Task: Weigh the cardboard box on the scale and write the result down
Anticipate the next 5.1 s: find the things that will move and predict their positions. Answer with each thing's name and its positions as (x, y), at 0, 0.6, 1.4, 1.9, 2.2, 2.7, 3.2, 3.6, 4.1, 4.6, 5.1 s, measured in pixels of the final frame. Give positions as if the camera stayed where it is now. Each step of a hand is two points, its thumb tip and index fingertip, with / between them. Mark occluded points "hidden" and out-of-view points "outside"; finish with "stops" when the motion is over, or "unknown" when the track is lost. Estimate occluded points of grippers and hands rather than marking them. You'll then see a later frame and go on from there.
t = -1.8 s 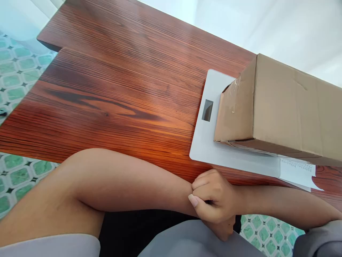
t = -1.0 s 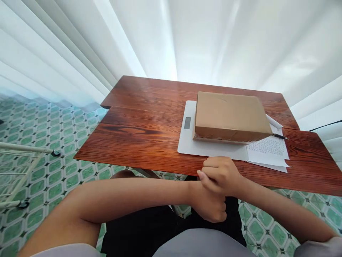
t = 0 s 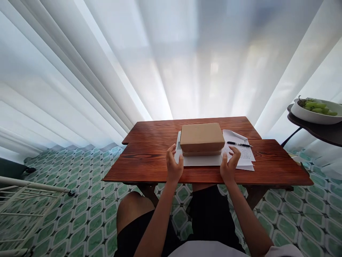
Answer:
brown cardboard box: (201, 138) (202, 138) (202, 139) (203, 139) (203, 139) (201, 138) (181, 136) (159, 138) (146, 146) (146, 149) (147, 150)
left hand: (180, 154)/(176, 146) (186, 151)/(181, 142) (188, 155)/(180, 142) (188, 154)/(181, 141) (189, 154)/(181, 141) (186, 155)/(177, 140) (167, 156)/(156, 139) (145, 160)/(133, 146) (131, 166)/(119, 153) (133, 168)/(120, 157) (134, 169)/(120, 158)
right hand: (226, 153)/(228, 147) (220, 153)/(222, 142) (220, 153)/(223, 143) (221, 147)/(223, 139) (219, 146)/(222, 139) (218, 146)/(219, 138) (197, 144)/(200, 134) (174, 143)/(178, 135) (162, 149)/(165, 145) (161, 153)/(164, 148) (160, 155)/(165, 147)

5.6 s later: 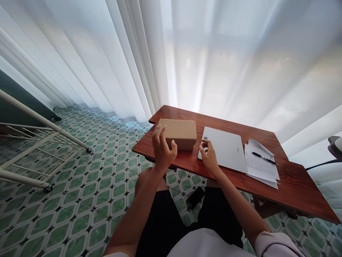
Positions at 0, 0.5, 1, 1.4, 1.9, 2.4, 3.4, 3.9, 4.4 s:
black pen: (265, 158) (265, 158) (265, 158) (265, 158) (265, 158) (264, 157) (287, 176) stops
left hand: (172, 141)/(166, 127) (220, 151)/(227, 142) (252, 169)/(262, 166) (267, 185)/(270, 183) (269, 192)/(273, 190) (266, 192)/(270, 189) (267, 192)/(266, 188) stops
right hand: (201, 146)/(200, 141) (226, 155)/(223, 164) (251, 176)/(248, 188) (281, 185)/(277, 197) (272, 161)/(270, 157) (270, 160)/(270, 161) (267, 166)/(270, 174) stops

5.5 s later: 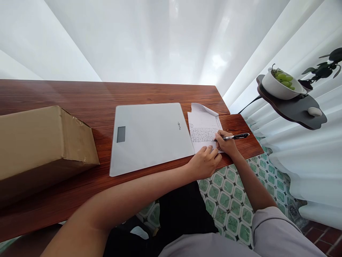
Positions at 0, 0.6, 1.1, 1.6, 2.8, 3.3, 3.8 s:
black pen: (233, 137) (233, 137) (232, 136) (224, 132) (211, 126) stops
left hand: (216, 164)/(215, 159) (216, 164)/(215, 159) (216, 164)/(215, 159) (217, 163)/(216, 159) (214, 164)/(215, 162) (177, 173)/(179, 167) (111, 179)/(118, 170)
right hand: (214, 134)/(217, 141) (214, 134)/(217, 141) (214, 133)/(218, 141) (222, 127)/(225, 122) (223, 126)/(222, 127) (222, 128)/(220, 129) (226, 126)/(223, 128)

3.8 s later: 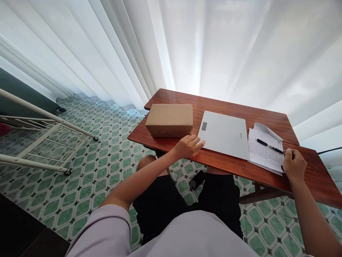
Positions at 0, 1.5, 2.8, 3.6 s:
brown cardboard box: (170, 120) (170, 120) (201, 112) (231, 124)
left hand: (198, 144)/(203, 142) (147, 130)/(139, 126) (180, 117)/(178, 108) (214, 125)/(212, 116)
right hand: (289, 151)/(284, 153) (193, 134)/(197, 121) (227, 125)/(232, 112) (259, 136)/(262, 126)

